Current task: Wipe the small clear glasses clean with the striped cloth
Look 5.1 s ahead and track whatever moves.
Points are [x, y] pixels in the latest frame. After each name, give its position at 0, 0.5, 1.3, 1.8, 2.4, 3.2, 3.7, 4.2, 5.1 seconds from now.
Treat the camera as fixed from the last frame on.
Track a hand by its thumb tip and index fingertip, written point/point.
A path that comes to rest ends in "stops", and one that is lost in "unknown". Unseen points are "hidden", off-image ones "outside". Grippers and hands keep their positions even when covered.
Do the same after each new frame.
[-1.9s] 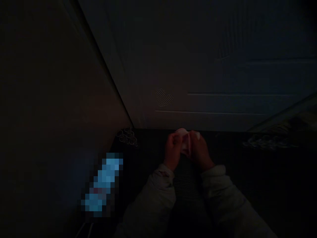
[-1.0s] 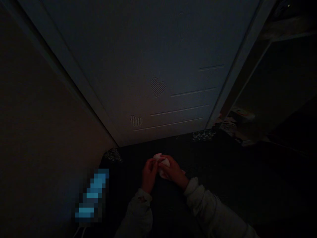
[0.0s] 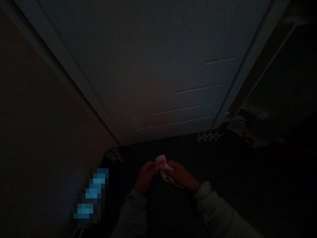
pink and white striped cloth: [165, 168] [165, 168] [166, 167] [163, 162] [166, 168] [174, 159] [175, 160] [172, 157] [160, 143]
small clear stemmed glass: [160, 166] [160, 165] [160, 165] [159, 165] [159, 164] [159, 162] [157, 159] [150, 154] hidden
left hand: [157, 164]/[158, 164] [157, 163]/[157, 163] [156, 164]/[157, 164] [157, 165]/[158, 163] [160, 168]/[161, 166] [154, 161]/[155, 159] [152, 159]/[153, 157] [149, 155]/[150, 152] [153, 149]/[158, 136]
right hand: [162, 169]/[162, 171] [161, 169]/[161, 171] [171, 156]/[168, 164] [165, 164]/[160, 159] [163, 169]/[161, 164] [176, 150]/[173, 148] [180, 146]/[174, 148] unknown

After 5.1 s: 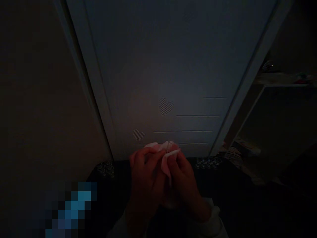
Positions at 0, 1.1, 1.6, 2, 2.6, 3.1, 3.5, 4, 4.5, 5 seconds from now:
pink and white striped cloth: [167, 157] [162, 214] [160, 186] [153, 207] [171, 176] [167, 176] [171, 180] [174, 168] [177, 176] [177, 178]
small clear stemmed glass: hidden [165, 188] [155, 170] [149, 170] [159, 153] [161, 153] [157, 156] [160, 163] stops
left hand: [159, 163]/[166, 150] [172, 200]/[174, 177] [152, 167]/[152, 161] [146, 161]/[153, 161] [159, 175]/[170, 175] [157, 165]/[163, 165] [158, 166]/[155, 165] [157, 169]/[158, 169] stops
right hand: [168, 152]/[161, 152] [159, 203]/[160, 211] [160, 177]/[150, 184] [167, 202]/[154, 209] [173, 179]/[167, 178] [167, 177]/[156, 175] [172, 167]/[164, 169] [175, 155]/[168, 155] [169, 166]/[168, 168] [167, 167]/[165, 162]

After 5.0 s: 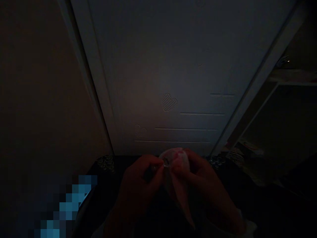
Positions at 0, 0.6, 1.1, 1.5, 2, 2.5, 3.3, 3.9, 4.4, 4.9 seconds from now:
pink and white striped cloth: [178, 177] [174, 166] [178, 171] [176, 182] [168, 186] [173, 190] stops
small clear stemmed glass: [164, 163] [163, 162] [162, 163] [159, 163] [157, 152] [165, 158] [219, 161] [219, 166] [218, 167] hidden
left hand: [158, 169]/[163, 169] [159, 168]/[163, 167] [161, 170]/[165, 168] [159, 166]/[163, 161] [157, 155]/[159, 153] [168, 160]/[168, 158] [173, 177]/[171, 173] [172, 177]/[170, 173] [172, 177]/[170, 174] [167, 167]/[166, 165]
right hand: [171, 168]/[169, 161] [170, 164]/[166, 165] [168, 165]/[169, 167] [171, 160]/[171, 164] [161, 168]/[162, 170] [166, 156]/[167, 155] [219, 156]/[220, 154] [220, 163]/[222, 161] [219, 165]/[221, 162] [224, 168]/[226, 166]

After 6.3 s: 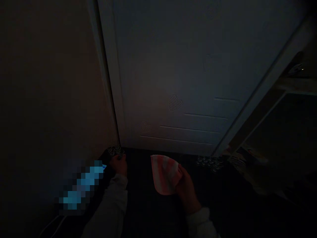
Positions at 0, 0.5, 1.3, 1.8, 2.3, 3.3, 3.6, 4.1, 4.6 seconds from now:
pink and white striped cloth: [165, 174] [167, 172] [163, 176] [169, 174] [165, 177] [165, 184] stops
small clear stemmed glass: [119, 154] [150, 161] [158, 173] stops
left hand: [122, 151]/[118, 150] [149, 163]/[147, 159] [161, 175]/[160, 169] [159, 172]/[159, 170] [160, 172]/[160, 171] [159, 175]/[160, 171] [159, 174]/[159, 171] stops
right hand: [177, 164]/[172, 165] [177, 164]/[171, 163] [165, 170]/[166, 166] [178, 165]/[173, 166] [167, 169]/[165, 165] [168, 169]/[165, 177] [164, 172]/[164, 174] [165, 170]/[163, 172] [169, 167]/[163, 169]

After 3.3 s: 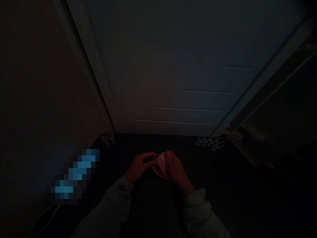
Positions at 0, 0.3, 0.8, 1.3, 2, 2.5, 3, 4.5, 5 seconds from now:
pink and white striped cloth: [163, 166] [162, 166] [162, 166] [162, 168] [158, 173] [158, 171] [161, 170] [160, 183] [159, 176]
left hand: [156, 159]/[157, 155] [156, 158]/[156, 155] [156, 158]/[157, 155] [155, 157]/[155, 153] [152, 155]/[154, 153] [149, 151]/[151, 150] [148, 150]/[150, 149] [154, 158]/[156, 154] [152, 155]/[153, 153]
right hand: [165, 152]/[163, 160] [161, 156]/[161, 158] [162, 154]/[160, 155] [167, 151]/[160, 153] [162, 160]/[160, 156] [163, 158]/[161, 155] [166, 153]/[164, 153] [160, 159]/[159, 162] [167, 153]/[165, 155]

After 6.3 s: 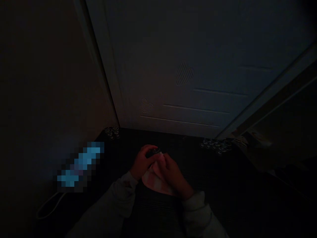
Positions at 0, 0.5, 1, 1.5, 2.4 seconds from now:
small clear stemmed glass: [156, 151] [156, 153] [155, 152] [153, 148] [161, 155]
left hand: [157, 152]/[156, 148] [157, 153]/[157, 149] [155, 150]/[154, 147] [148, 144]/[149, 142] [160, 157]/[159, 151]
right hand: [158, 158]/[158, 162] [162, 155]/[159, 153] [164, 152]/[163, 161] [167, 152]/[169, 145] [164, 158]/[161, 157]

